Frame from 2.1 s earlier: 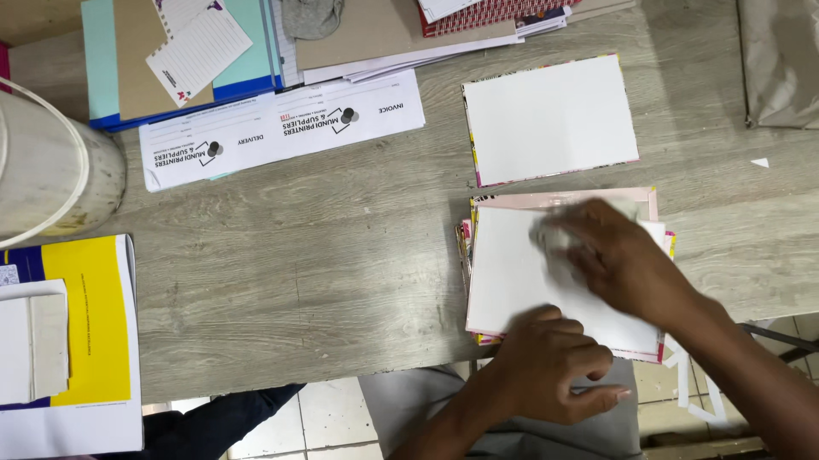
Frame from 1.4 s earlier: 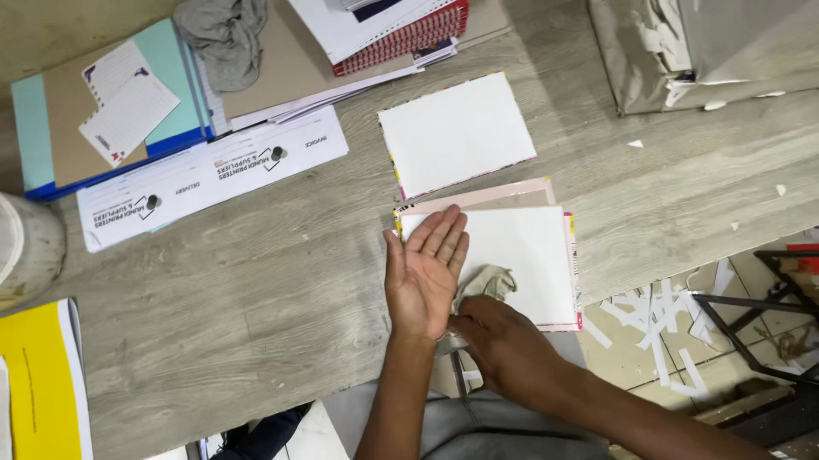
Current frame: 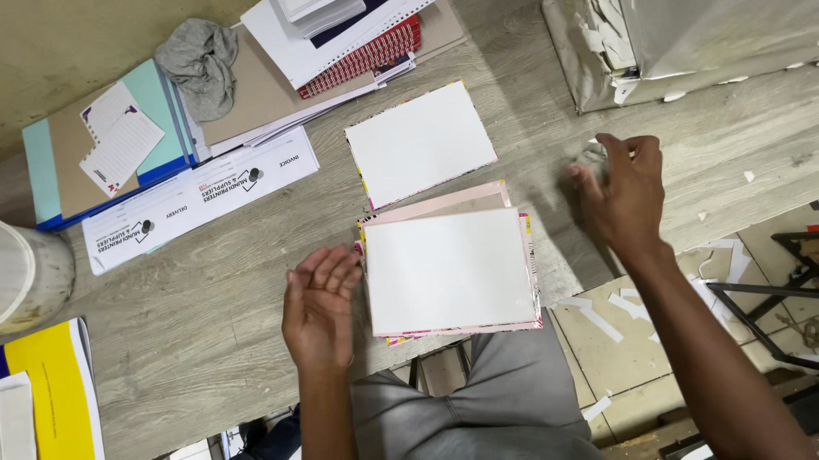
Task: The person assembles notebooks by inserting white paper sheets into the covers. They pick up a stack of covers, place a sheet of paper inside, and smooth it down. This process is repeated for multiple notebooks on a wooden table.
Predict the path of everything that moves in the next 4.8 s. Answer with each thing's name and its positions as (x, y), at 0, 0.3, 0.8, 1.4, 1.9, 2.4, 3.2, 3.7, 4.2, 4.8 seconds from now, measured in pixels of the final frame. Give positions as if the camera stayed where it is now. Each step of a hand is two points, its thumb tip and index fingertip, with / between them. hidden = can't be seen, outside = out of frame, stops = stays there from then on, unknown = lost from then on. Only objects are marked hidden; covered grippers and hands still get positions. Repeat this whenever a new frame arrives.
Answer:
pink floral cover with white lining: (449, 272) (448, 271) (417, 248) (415, 143) (428, 114) (423, 111) (429, 137) stops
pink floral cover with white lining: (421, 146) (421, 146) (421, 146) (424, 126) (426, 107) hidden hidden hidden hidden hidden
white paper sheet: hidden hidden hidden hidden hidden (173, 296) (192, 286) (190, 369) (299, 455) (449, 288)
left hand: (298, 283)/(328, 255) (379, 291)/(361, 261) (347, 281)/(306, 241) (338, 163)/(333, 159) (371, 133)/(369, 107) (369, 134)/(364, 128) (162, 271)/(174, 269) (202, 334)/(201, 334) (264, 405)/(254, 396) (371, 252)/(367, 259)
right hand: (569, 175)/(599, 152) (511, 229)/(514, 213) (490, 222)/(510, 169) (487, 135)/(496, 128) (482, 117)/(481, 89) (489, 119)/(489, 97) (495, 152)/(491, 151) (328, 317)/(296, 325) (416, 411)/(397, 403) (525, 247)/(541, 254)

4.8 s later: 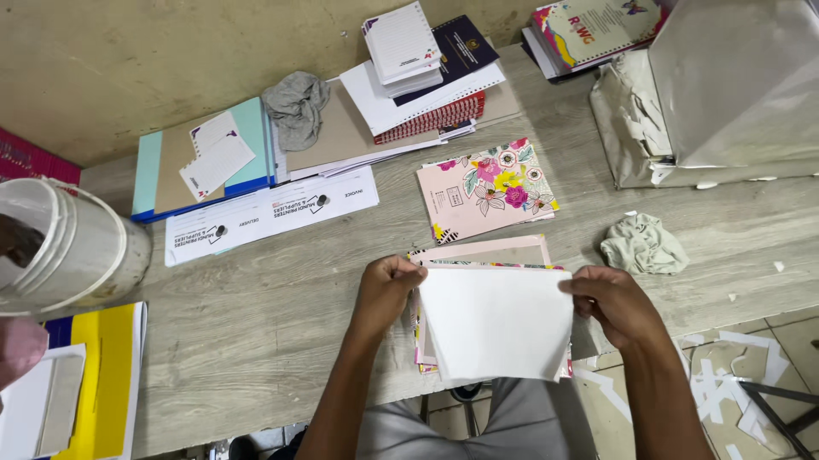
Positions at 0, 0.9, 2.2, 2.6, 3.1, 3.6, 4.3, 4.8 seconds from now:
crumpled pale green-grey cloth: (642, 245) (642, 245) (642, 245) (642, 245) (642, 245) (642, 245) (629, 238) (464, 322)
white paper sheet: (495, 322) (498, 330) (511, 392) (517, 399) (502, 371) (486, 295) (501, 310) (506, 299)
pink floral notebook cover: (496, 319) (499, 323) (512, 382) (518, 388) (503, 363) (487, 295) (501, 311) (508, 300)
left hand: (424, 281)/(420, 287) (428, 298)/(399, 321) (406, 353)/(386, 386) (407, 357)/(382, 394) (410, 338)/(403, 363) (416, 326)/(415, 319) (567, 392)/(542, 316) (560, 371)/(561, 357)
right hand: (565, 298)/(580, 306) (582, 288)/(569, 283) (619, 326)/(608, 335) (613, 314)/(603, 320) (599, 319)/(592, 323) (567, 338)/(555, 358) (599, 252)/(625, 229) (458, 345)/(468, 325)

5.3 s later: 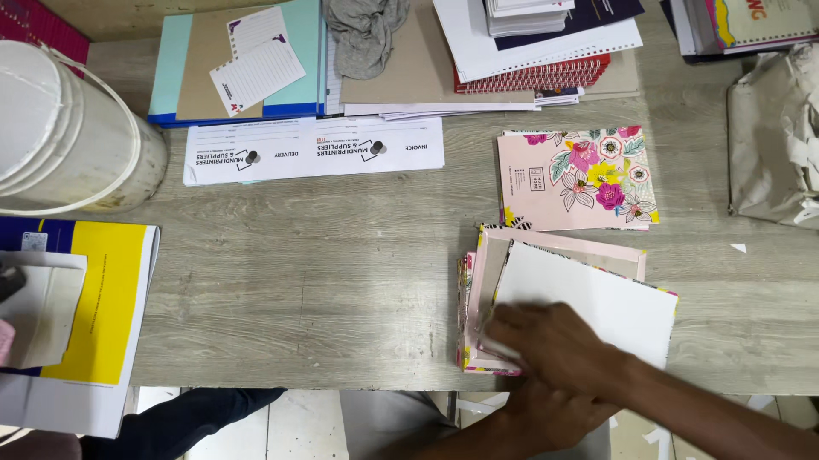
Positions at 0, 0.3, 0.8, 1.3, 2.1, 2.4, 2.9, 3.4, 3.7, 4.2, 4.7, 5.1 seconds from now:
crumpled pale green-grey cloth: (499, 335) (496, 334) (493, 341) (641, 282) (607, 274) (588, 311) (629, 327) (626, 326) (586, 266) (556, 279) (573, 350) (611, 309)
white paper sheet: (581, 314) (581, 311) (583, 320) (581, 322) (553, 307) stops
pink floral notebook cover: (581, 314) (581, 311) (583, 320) (581, 322) (553, 307) stops
left hand: (612, 400)/(634, 375) (600, 382)/(613, 382) (617, 424)/(631, 375) (617, 399)/(644, 376) (518, 282)/(521, 253) (546, 307)/(544, 270) (565, 319)/(566, 277) (565, 318)/(562, 275) (513, 295)/(508, 251) (457, 283)/(478, 242) (433, 270)/(475, 240) (418, 256)/(477, 239)
right hand: (518, 344)/(506, 335) (518, 351)/(489, 325) (493, 360)/(487, 353) (618, 303)/(623, 289) (572, 309)/(583, 292) (569, 328)/(582, 325) (607, 337)/(626, 343) (602, 331)/(625, 339) (558, 270)/(581, 275) (549, 286)/(564, 280) (558, 355)/(568, 349) (583, 327)/(585, 312)

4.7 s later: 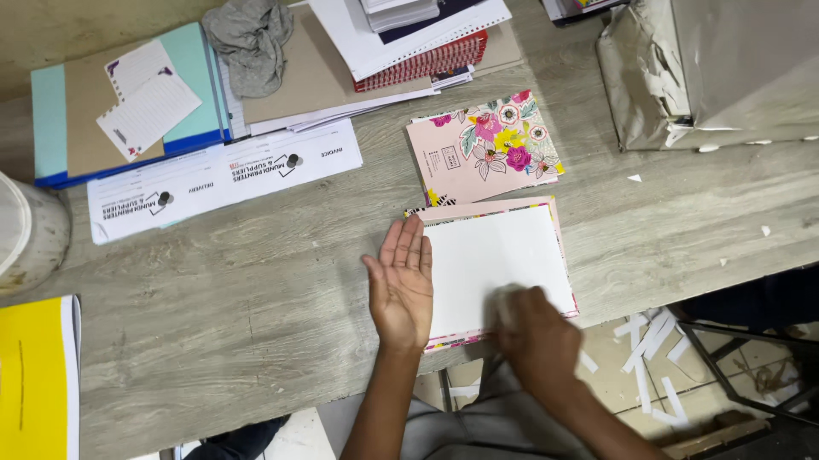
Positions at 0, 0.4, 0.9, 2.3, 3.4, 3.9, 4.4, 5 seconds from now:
crumpled pale green-grey cloth: (508, 307) (532, 261) (485, 292) (564, 213) (623, 225) stops
pink floral cover with white lining: (484, 149) (484, 149) (484, 149) (484, 149) (484, 149) (484, 149) (486, 141) (488, 132)
white paper sheet: (489, 275) (489, 275) (489, 275) (489, 275) (486, 277) (487, 280) (493, 150) (482, 144)
pink floral notebook cover: (489, 275) (489, 275) (489, 275) (489, 275) (486, 277) (487, 280) (493, 150) (482, 144)
left hand: (366, 266)/(401, 229) (349, 256)/(403, 227) (352, 253)/(406, 225) (402, 291)/(432, 257) (419, 278)/(396, 244) (445, 303)/(402, 257) (444, 153)/(409, 133) (434, 139)/(429, 116)
right hand: (503, 316)/(511, 308) (519, 285)/(517, 271) (500, 319)/(485, 295) (548, 235)/(561, 201) (585, 267)/(585, 245) (583, 276)/(576, 258) (575, 131)/(577, 118) (541, 137)/(549, 120)

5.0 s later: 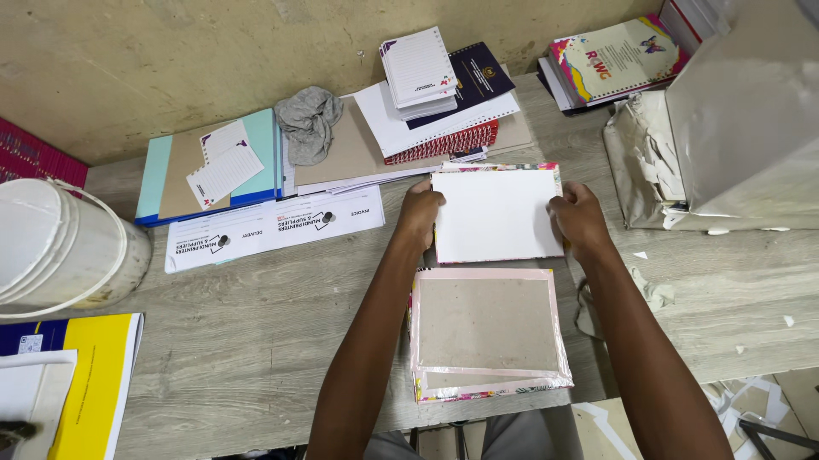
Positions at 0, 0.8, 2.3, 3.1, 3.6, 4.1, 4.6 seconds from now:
white paper sheet: (496, 215) (495, 207) (488, 225) (485, 231) stops
pink floral notebook cover: (496, 215) (495, 207) (488, 225) (485, 231) stops
left hand: (450, 209)/(450, 189) (433, 218)/(430, 189) (419, 189)/(424, 205) (382, 342)/(394, 332) (579, 448)/(540, 389) (21, 435)/(17, 450) (532, 437)/(557, 429)
right hand: (551, 212)/(561, 197) (562, 215)/(562, 183) (546, 227)/(562, 213) (576, 393)/(556, 377) (487, 407)/(481, 380) outside (537, 439)/(523, 427)

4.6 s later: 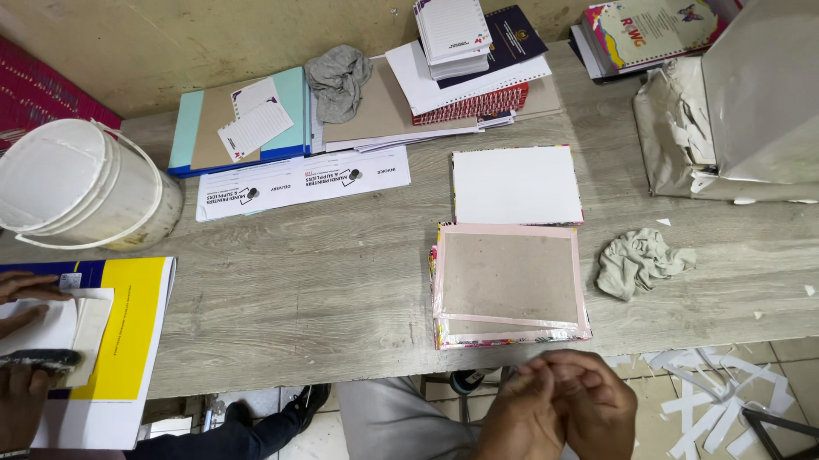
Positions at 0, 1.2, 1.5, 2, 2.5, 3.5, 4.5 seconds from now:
stack of pink-edged cardboard covers: (509, 285) (521, 389) (509, 398) (497, 298) (498, 303) (504, 323) (503, 319)
left hand: (551, 378)/(575, 373) (397, 376)/(378, 349) (47, 355)/(42, 371) (451, 333)/(398, 267) (429, 300)/(427, 286) (425, 330)/(432, 304) (466, 360)/(438, 310)

